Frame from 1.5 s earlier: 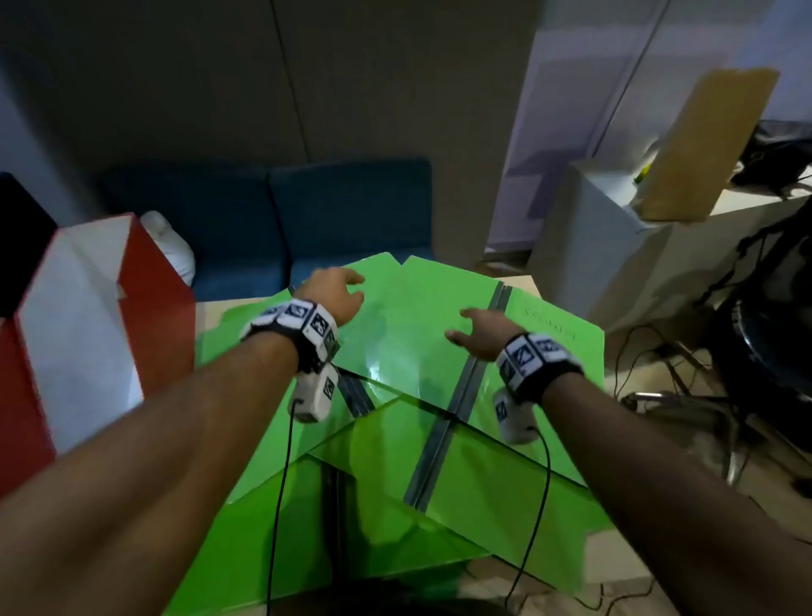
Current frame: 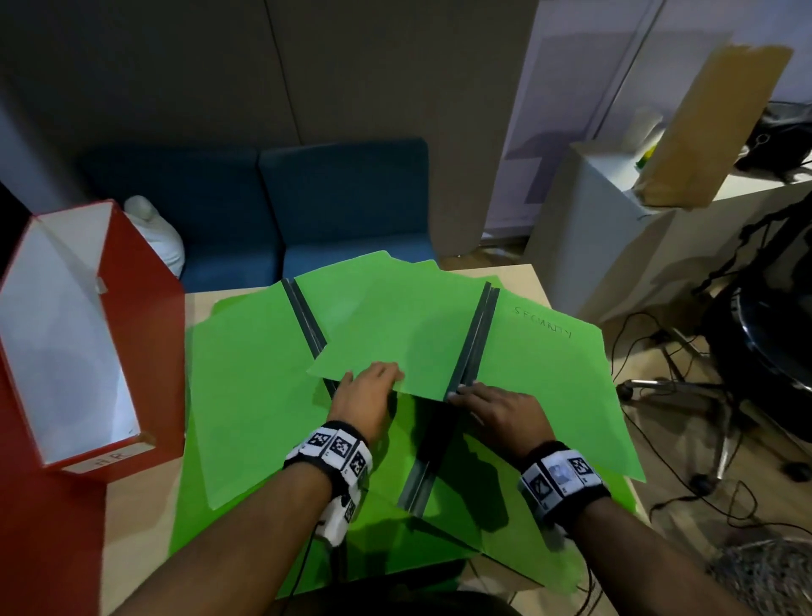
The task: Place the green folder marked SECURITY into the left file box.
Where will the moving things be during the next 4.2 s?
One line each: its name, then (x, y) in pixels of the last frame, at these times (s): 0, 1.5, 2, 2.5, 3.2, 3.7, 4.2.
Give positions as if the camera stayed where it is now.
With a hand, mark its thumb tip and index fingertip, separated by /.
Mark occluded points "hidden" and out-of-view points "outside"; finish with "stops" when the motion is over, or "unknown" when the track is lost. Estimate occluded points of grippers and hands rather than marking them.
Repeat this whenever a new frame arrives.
green folder marked SECURITY: (472, 349) (313, 370) (360, 323) (382, 253) (284, 262) (27, 303) hidden
left hand: (374, 401)/(402, 367) (168, 313)/(184, 315) (291, 250)/(302, 242) (392, 327)/(375, 265) (124, 312)/(84, 306) outside unknown
right hand: (464, 427)/(450, 405) (347, 406)/(343, 406) (457, 253)/(498, 211) (429, 265)/(429, 197) (411, 301)/(437, 257) (167, 247)/(199, 183) outside

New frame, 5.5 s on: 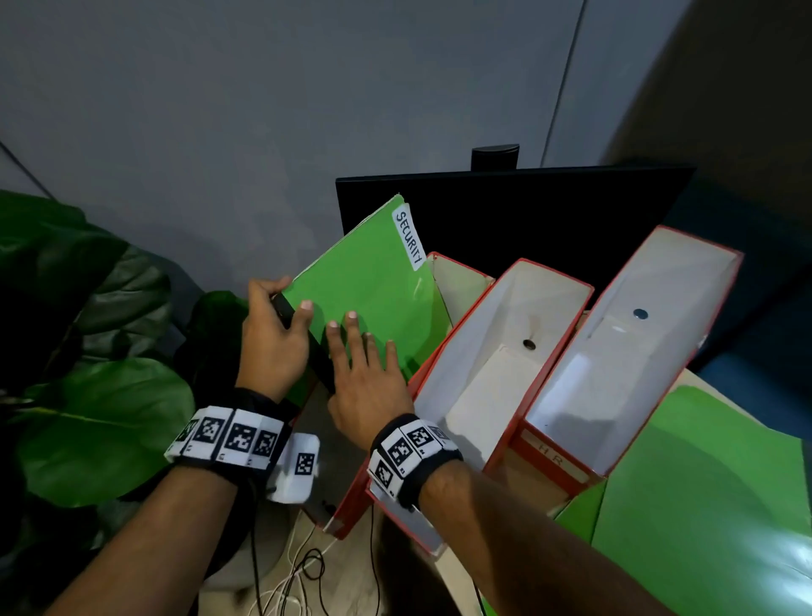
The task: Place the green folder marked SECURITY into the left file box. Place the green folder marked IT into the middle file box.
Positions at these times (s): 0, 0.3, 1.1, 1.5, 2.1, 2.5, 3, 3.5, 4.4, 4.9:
green folder marked SECURITY: (368, 287) (364, 287) (342, 286) stops
green folder with long H.R. label: (710, 508) (710, 508) (710, 508) (710, 508) outside outside outside hidden outside outside
left hand: (311, 301)/(289, 281) (309, 312)/(278, 282) (446, 327)/(438, 284) (703, 517)/(730, 484) outside outside outside outside outside outside
right hand: (335, 391)/(337, 322) (341, 392)/(334, 329) (601, 444)/(595, 390) (762, 545)/(762, 488) outside outside unknown

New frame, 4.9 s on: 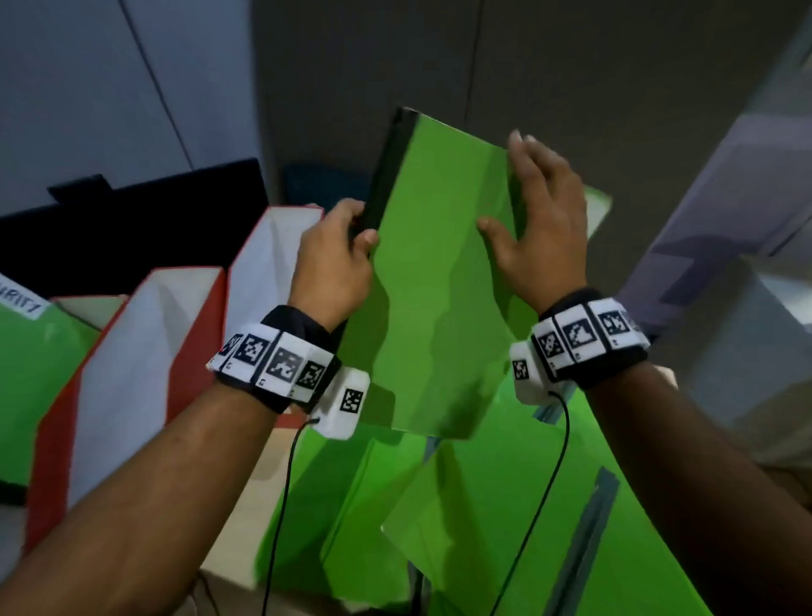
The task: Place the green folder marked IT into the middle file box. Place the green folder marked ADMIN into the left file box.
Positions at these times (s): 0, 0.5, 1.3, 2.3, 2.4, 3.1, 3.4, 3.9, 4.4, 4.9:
green folder with long H.R. label: (438, 279) (206, 114) (189, 185) (236, 237) (236, 233) (248, 241) stops
green folder marked ADMIN: (584, 540) (584, 540) (584, 540) (584, 540) (584, 540) (584, 540) (554, 534) (550, 482) (491, 408) (461, 433)
left hand: (368, 231)/(371, 213) (163, 147)/(81, 83) (136, 171)/(100, 127) (200, 246)/(181, 221) (200, 240)/(183, 205) (412, 398)/(424, 382) (456, 449)/(444, 426) (432, 406)/(419, 394) (374, 402)/(361, 368) (436, 529)/(459, 462)
right hand: (479, 224)/(513, 142) (229, 282)/(237, 205) (228, 287)/(223, 250) (253, 315)/(253, 300) (246, 314)/(245, 296) (486, 421)/(486, 409) (546, 485)/(557, 458) (519, 469)/(537, 434) (459, 493)/(465, 436) (472, 543)/(477, 470)

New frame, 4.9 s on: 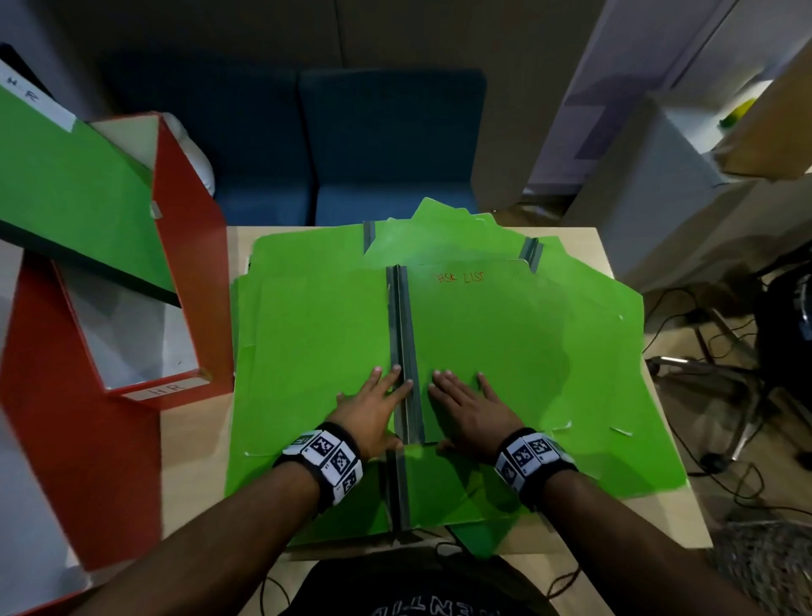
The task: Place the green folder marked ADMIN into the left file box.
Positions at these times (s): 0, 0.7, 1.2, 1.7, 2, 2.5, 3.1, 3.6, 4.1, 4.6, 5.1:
green folder marked ADMIN: (403, 356) (421, 322) (412, 277) (367, 298) (396, 270) (421, 255) (254, 217) outside outside outside outside
left hand: (400, 448)/(410, 379) (412, 351)/(417, 324) (367, 202)/(381, 188) (304, 170)/(311, 158) (273, 177)/(241, 145) (391, 225)/(389, 220) (93, 203)/(76, 185) unknown
right hand: (437, 448)/(429, 380) (477, 331)/(451, 319) (469, 209)/(556, 132) (457, 329)/(469, 308) (530, 256)/(535, 235) (463, 164)/(470, 132) (336, 187)/(360, 170) outside outside outside outside

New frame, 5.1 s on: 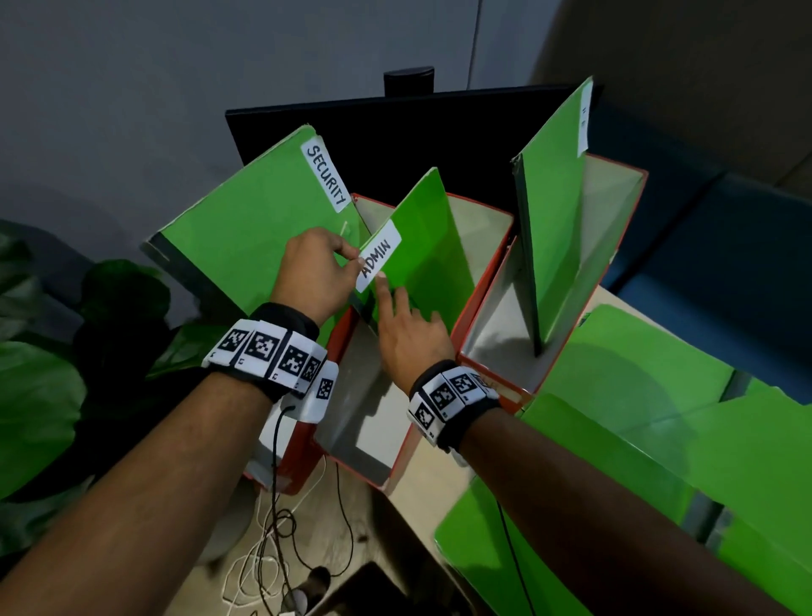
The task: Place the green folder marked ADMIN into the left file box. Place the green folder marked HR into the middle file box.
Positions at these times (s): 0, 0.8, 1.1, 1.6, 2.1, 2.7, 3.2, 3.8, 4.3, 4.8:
green folder marked ADMIN: (419, 254) (401, 263) stops
green folder with square HR label: (571, 533) (571, 533) (588, 568) (614, 522) (661, 476) (782, 470) (807, 457) outside outside (811, 402)
left hand: (362, 253)/(355, 252) (671, 455)/(679, 445) (687, 571)/(702, 546) (653, 598)/(705, 538) outside/(707, 573) outside outside outside (768, 429)/(725, 364) (752, 388)/(772, 332)
right hand: (386, 330)/(385, 273) (692, 527)/(685, 498) (688, 607)/(676, 551) outside/(687, 582) outside/(732, 604) outside outside outside outside outside

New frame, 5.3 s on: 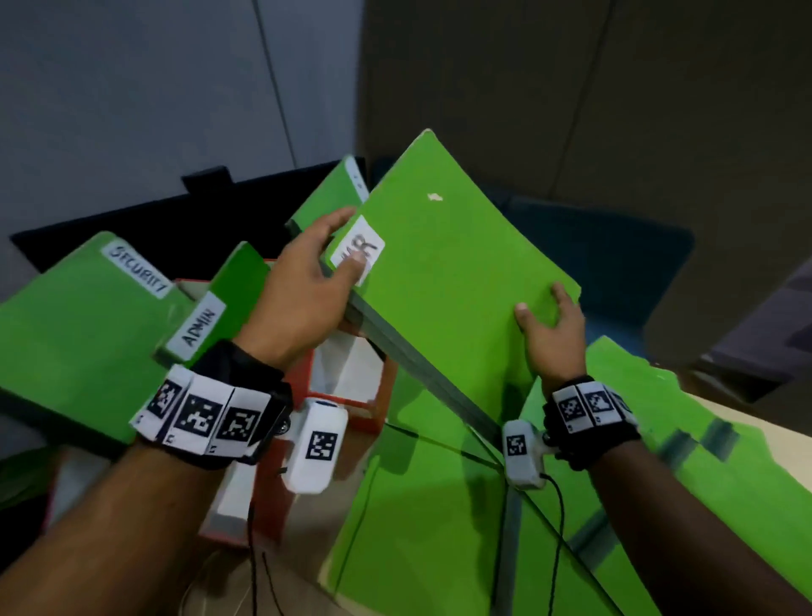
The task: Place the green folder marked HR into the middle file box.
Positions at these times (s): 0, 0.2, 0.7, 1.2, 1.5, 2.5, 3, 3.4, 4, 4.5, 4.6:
green folder with square HR label: (450, 286) (388, 207) (345, 199) (357, 241) (366, 256) (361, 264) stops
green folder with grey spine: (603, 527) (603, 527) (603, 527) (603, 527) (603, 527) (620, 475) (648, 482) (638, 482) (648, 459) stops
left hand: (365, 251)/(357, 201) (293, 195)/(290, 133) (284, 187)/(284, 144) (314, 239)/(308, 198) (321, 269)/(324, 242) (486, 451)/(503, 430) (544, 539)/(591, 512) (547, 534)/(569, 503) (511, 462)/(550, 455) (517, 450)/(550, 442) (528, 436)/(554, 430)
right hand: (521, 303)/(553, 283) (421, 268)/(452, 233) (323, 259)/(342, 232) (317, 278)/(341, 257) (332, 293)/(349, 269) (600, 474)/(601, 455) (579, 541)/(603, 498) (568, 573)/(577, 492) (608, 530)/(591, 485) (600, 511)/(590, 462) (580, 512)/(584, 457)

